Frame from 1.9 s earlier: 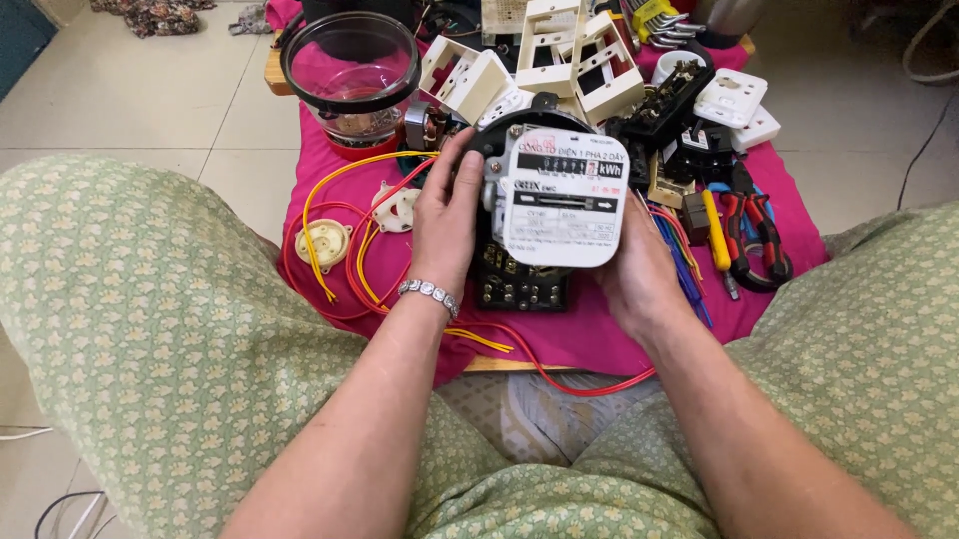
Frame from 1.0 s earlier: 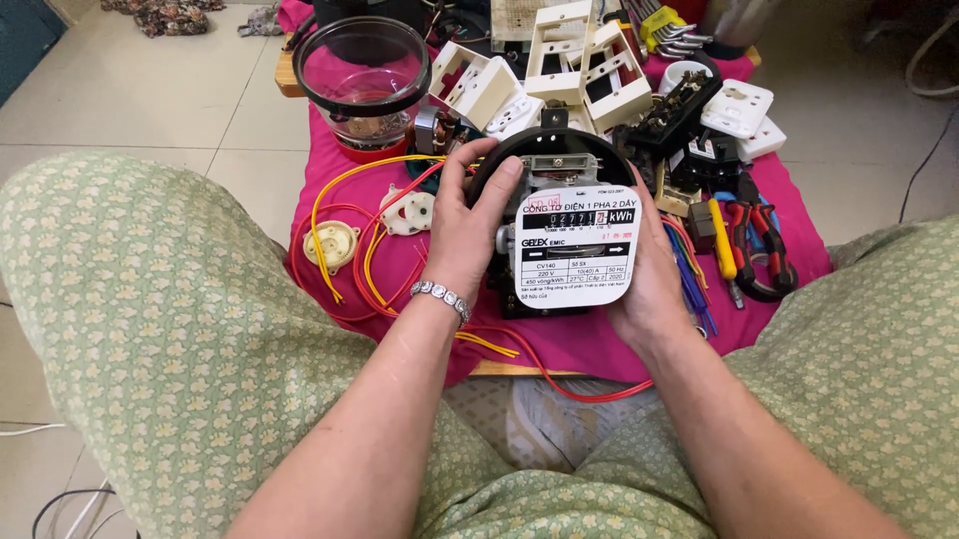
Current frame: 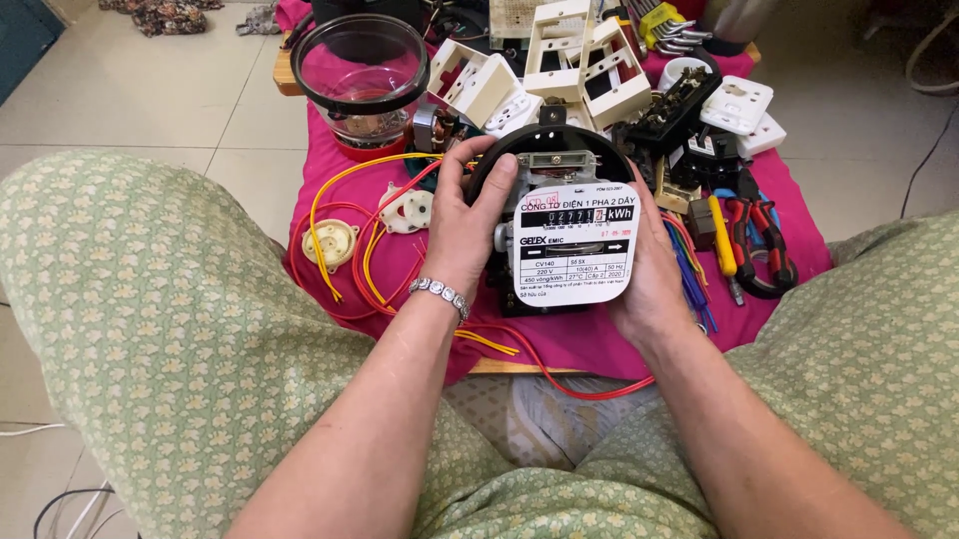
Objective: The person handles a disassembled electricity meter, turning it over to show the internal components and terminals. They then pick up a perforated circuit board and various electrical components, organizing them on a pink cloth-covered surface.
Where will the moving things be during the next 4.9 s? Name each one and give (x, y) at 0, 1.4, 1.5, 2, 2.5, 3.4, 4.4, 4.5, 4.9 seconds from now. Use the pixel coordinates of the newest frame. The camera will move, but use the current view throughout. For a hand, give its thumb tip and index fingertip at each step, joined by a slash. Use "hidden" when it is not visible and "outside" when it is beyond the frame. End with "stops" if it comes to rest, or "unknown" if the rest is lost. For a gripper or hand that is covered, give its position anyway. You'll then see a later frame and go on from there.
left hand: (518, 158)/(497, 139) (522, 154)/(497, 141) (525, 154)/(496, 139) (479, 141)/(485, 139) (518, 154)/(495, 139) (506, 150)/(500, 142) (500, 160)/(502, 146) stops
right hand: (639, 195)/(631, 164) (636, 195)/(628, 163) (636, 194)/(629, 162) (633, 194)/(625, 162) (634, 194)/(625, 164) (596, 156)/(597, 147) (599, 156)/(595, 159) (597, 157)/(596, 160) (607, 163)/(604, 156)

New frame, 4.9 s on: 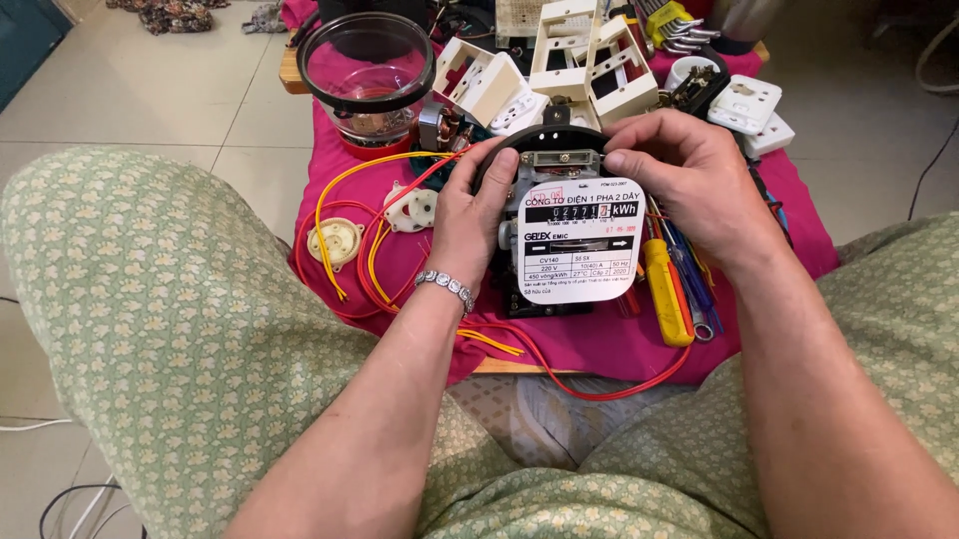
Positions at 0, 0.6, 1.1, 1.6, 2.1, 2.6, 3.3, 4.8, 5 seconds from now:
electricity meter with white faceplate: (568, 219) (567, 221) (569, 221) (569, 217) (570, 216) (568, 218) (569, 222) (599, 190) (601, 189)
left hand: (510, 159)/(511, 147) (511, 158)/(512, 146) (528, 165)/(512, 144) (487, 148)/(505, 146) (488, 152)/(506, 146) (489, 150)/(507, 145) (498, 150)/(504, 146) (509, 142)/(514, 162) (513, 142)/(513, 162)
right hand: (618, 162)/(615, 155) (611, 161)/(607, 159) (612, 163)/(608, 156) (615, 164)/(607, 154) (617, 164)/(609, 150) (614, 167)/(610, 155) (616, 171)/(618, 153) (636, 183)/(627, 210) (636, 183)/(628, 209)

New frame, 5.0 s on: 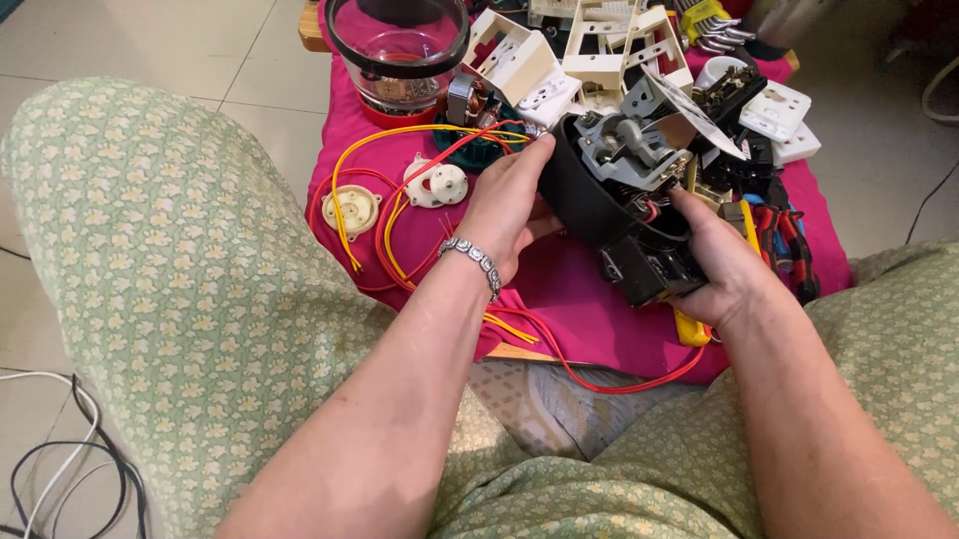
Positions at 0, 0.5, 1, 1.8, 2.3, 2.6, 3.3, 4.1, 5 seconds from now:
left hand: (559, 127)/(549, 149) (576, 129)/(554, 147) (557, 125)/(544, 152) (565, 133)/(535, 155) (560, 133)/(530, 152) (563, 128)/(533, 147) (567, 136)/(542, 140) (555, 128)/(538, 152) (564, 132)/(556, 118)
right hand: (671, 182)/(658, 208) (669, 188)/(659, 214) (677, 179)/(663, 204) (677, 158)/(647, 191) (674, 164)/(645, 194) (675, 163)/(645, 194) (675, 161)/(645, 192) (680, 171)/(645, 198) (678, 180)/(647, 205)

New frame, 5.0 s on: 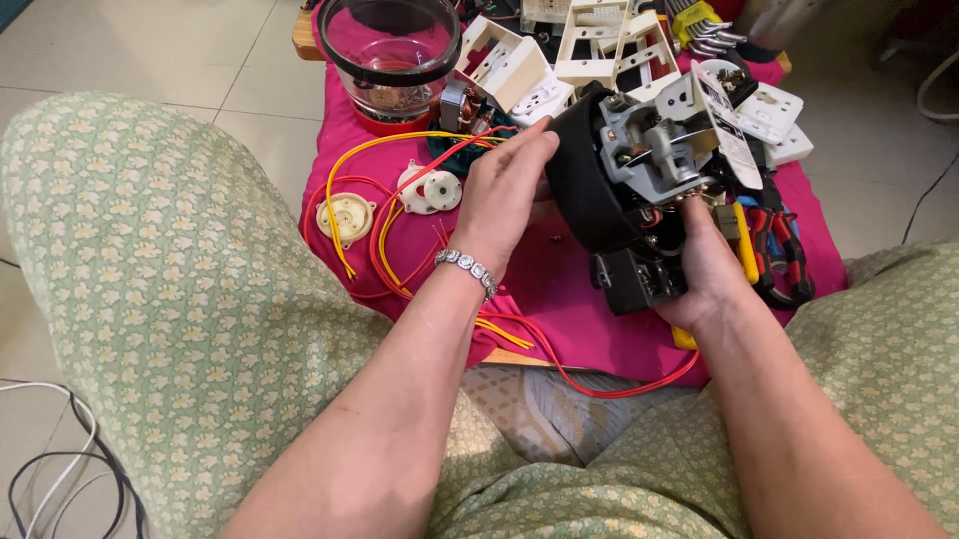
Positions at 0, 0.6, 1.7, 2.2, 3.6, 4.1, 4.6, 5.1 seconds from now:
electricity meter with white faceplate: (641, 183) (622, 182) (509, 170) (532, 161) (456, 141) (580, 228) (579, 240) (561, 229)
left hand: (555, 135)/(549, 121) (541, 131)/(532, 131) (475, 146)/(500, 155) (474, 138)/(488, 133) (392, 120)/(407, 123) (531, 185)/(532, 185) (535, 193)/(529, 198) (511, 182)/(495, 196)
right hand: (670, 182)/(641, 206) (660, 184)/(645, 200) (660, 140)/(594, 154) (636, 163)/(580, 184) (568, 241)/(560, 234) (649, 192)/(651, 184) (641, 192)/(643, 188) (636, 190)/(639, 188)

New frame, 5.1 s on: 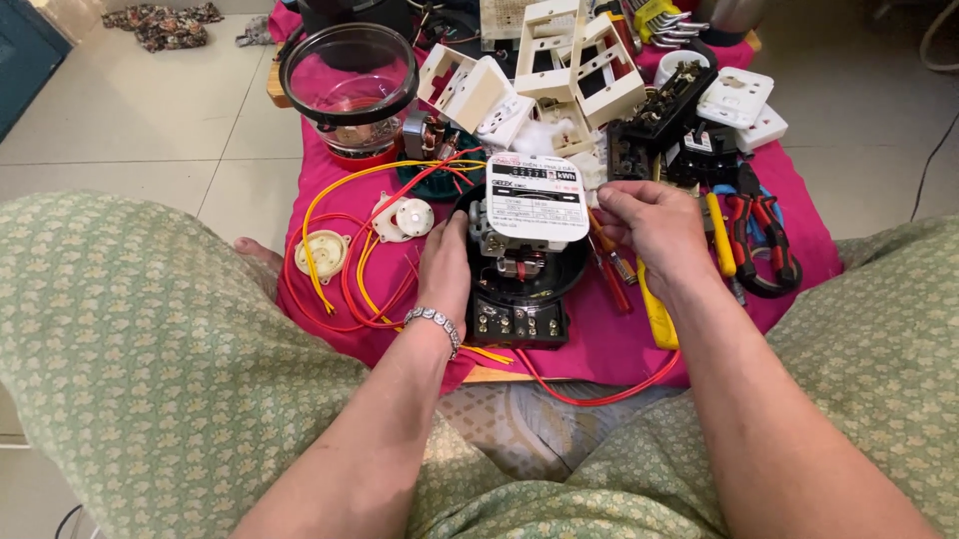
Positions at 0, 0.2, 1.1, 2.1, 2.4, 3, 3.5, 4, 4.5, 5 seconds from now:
clear round meter cover with black rim: (351, 84) (351, 84) (351, 84) (351, 84) (351, 84) (351, 84) (362, 75) (352, 64) (361, 55) (361, 58)
left hand: (469, 205)/(462, 217) (479, 206)/(468, 217) (423, 151)/(452, 154) (473, 133)/(483, 138) (469, 130)/(479, 139) (389, 125)/(390, 129) (348, 149)/(353, 146) (334, 150)/(339, 144) (346, 136)/(344, 117) (333, 121)/(335, 108)
right hand: (600, 195)/(604, 192) (602, 194)/(604, 190) (491, 152)/(484, 129) (538, 178)/(541, 175) (538, 181)/(540, 177) (428, 104)/(431, 98) (392, 123)/(375, 108) (372, 101)/(363, 95) (379, 87)/(372, 79) (379, 92)/(370, 82)

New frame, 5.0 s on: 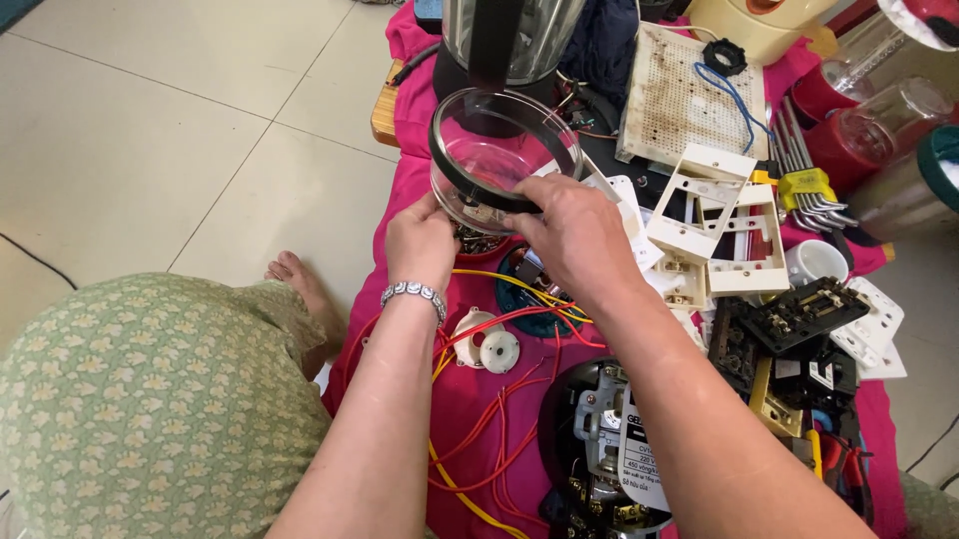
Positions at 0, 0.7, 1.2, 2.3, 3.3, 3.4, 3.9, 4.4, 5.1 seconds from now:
clear round meter cover with black rim: (503, 162) (480, 174) (488, 170) (481, 165) (480, 164) (483, 166) (501, 165) (553, 147) (585, 140)
white plastic socket box: (602, 192) (602, 192) (602, 192) (602, 192) (599, 211) (599, 215) (605, 226) (633, 265) (622, 272)
left hand: (442, 214)/(447, 191) (408, 182)/(422, 199) (440, 175)/(422, 188) (457, 191)/(405, 164) (458, 192)/(404, 159) (461, 190)/(408, 156) (472, 196)/(431, 172) (527, 165)/(481, 139) (559, 152)/(511, 131)
right hand: (516, 223)/(508, 205) (496, 255)/(483, 241) (500, 253)/(489, 231) (570, 189)/(571, 178) (629, 223)/(641, 226) (615, 222)/(636, 221) (595, 240)/(643, 239) (642, 285)/(683, 267) (646, 276)/(677, 274)

